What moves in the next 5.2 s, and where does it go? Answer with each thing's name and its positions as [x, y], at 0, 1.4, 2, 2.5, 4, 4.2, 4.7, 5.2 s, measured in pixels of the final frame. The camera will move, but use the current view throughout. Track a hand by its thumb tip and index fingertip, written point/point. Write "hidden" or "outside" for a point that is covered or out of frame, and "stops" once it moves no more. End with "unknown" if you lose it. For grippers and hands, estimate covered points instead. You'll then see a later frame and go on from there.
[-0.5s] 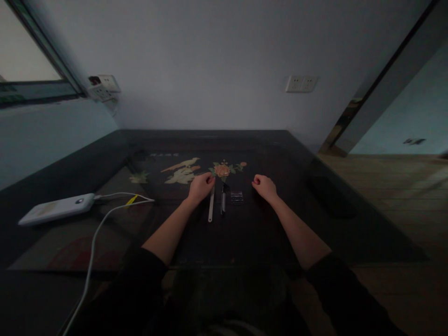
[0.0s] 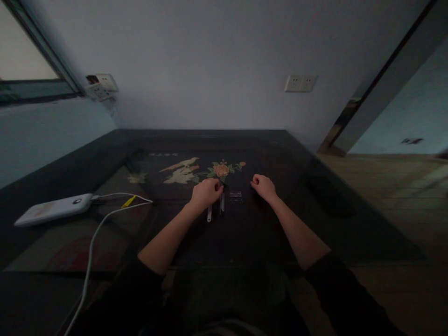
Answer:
black and silver razor handle: [223, 202] [229, 186] [227, 185] [226, 181] [227, 180] [227, 180] [227, 178] [224, 177]
razor blade cartridge: [225, 185] [222, 167] [227, 166] [236, 170] [241, 172] stops
left hand: [222, 187]/[217, 192] [228, 179]/[223, 174] [230, 181]/[226, 178] [231, 182]/[227, 179] [230, 183]/[236, 171] [230, 183]/[236, 171] [228, 181]/[235, 170] [227, 180]/[228, 178]
right hand: [253, 184]/[255, 186] [249, 174]/[255, 177] [238, 177]/[238, 177] [237, 176]/[239, 179] [240, 176]/[239, 170] stops

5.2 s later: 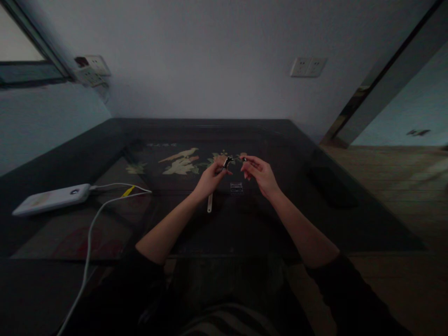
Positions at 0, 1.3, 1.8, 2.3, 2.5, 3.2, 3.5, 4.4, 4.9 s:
black and silver razor handle: [224, 167] [225, 189] [224, 190] [225, 194] stops
razor blade cartridge: [244, 160] [240, 162] [239, 163] [233, 171] [232, 172] [232, 171] [233, 172] [234, 170] [235, 174]
left hand: [227, 171]/[228, 169] [227, 185]/[228, 184] [227, 184]/[226, 182] [231, 179]/[236, 172] [229, 177]/[233, 171] [231, 173]/[230, 169] [232, 174]/[229, 170] [233, 172]/[232, 168] [236, 176]/[235, 172]
right hand: [243, 162]/[240, 158] [240, 163]/[236, 164] [240, 164]/[236, 165] [230, 178]/[230, 172] [228, 178]/[229, 172] [235, 168]/[234, 175] [235, 168]/[237, 176] [241, 165]/[231, 174] [241, 174]/[227, 177]

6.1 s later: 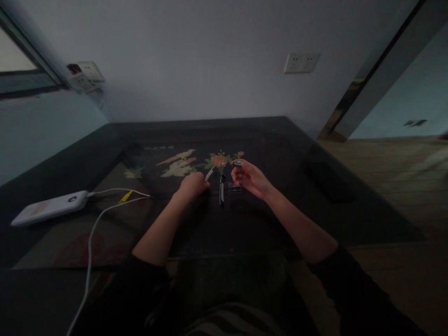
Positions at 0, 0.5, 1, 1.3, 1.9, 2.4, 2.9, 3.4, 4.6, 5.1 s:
razor blade cartridge: [237, 163] [240, 161] [247, 153] [247, 152] [247, 153] [248, 154] [248, 154] [247, 154] [247, 155] [250, 156]
white toothbrush: [207, 177] [212, 154] [231, 163] [233, 163] [233, 163] [234, 164] [233, 164] [232, 164] [233, 164] [238, 168]
left hand: [207, 183]/[203, 186] [208, 161]/[212, 169] [232, 169]/[233, 178] [233, 170]/[233, 180] [234, 170]/[232, 180] [234, 171]/[231, 181] [233, 172]/[231, 181] [232, 172]/[228, 181] [232, 174]/[228, 183] [237, 179]/[234, 186]
right hand: [241, 162]/[233, 165] [243, 159]/[235, 162] [251, 153]/[244, 154] [250, 154]/[245, 153] [250, 155]/[244, 155] stops

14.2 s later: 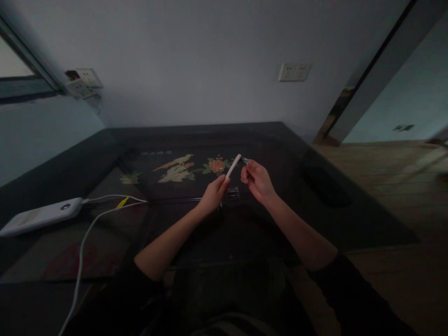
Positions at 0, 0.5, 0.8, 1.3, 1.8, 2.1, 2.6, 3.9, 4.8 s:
right hand: [247, 162]/[244, 168] [246, 162]/[240, 164] [247, 161]/[240, 162] [247, 162]/[243, 165] [246, 163]/[242, 162] [246, 162]/[241, 162] [246, 161]/[240, 162] [247, 162]/[240, 163] [246, 161]/[238, 160]

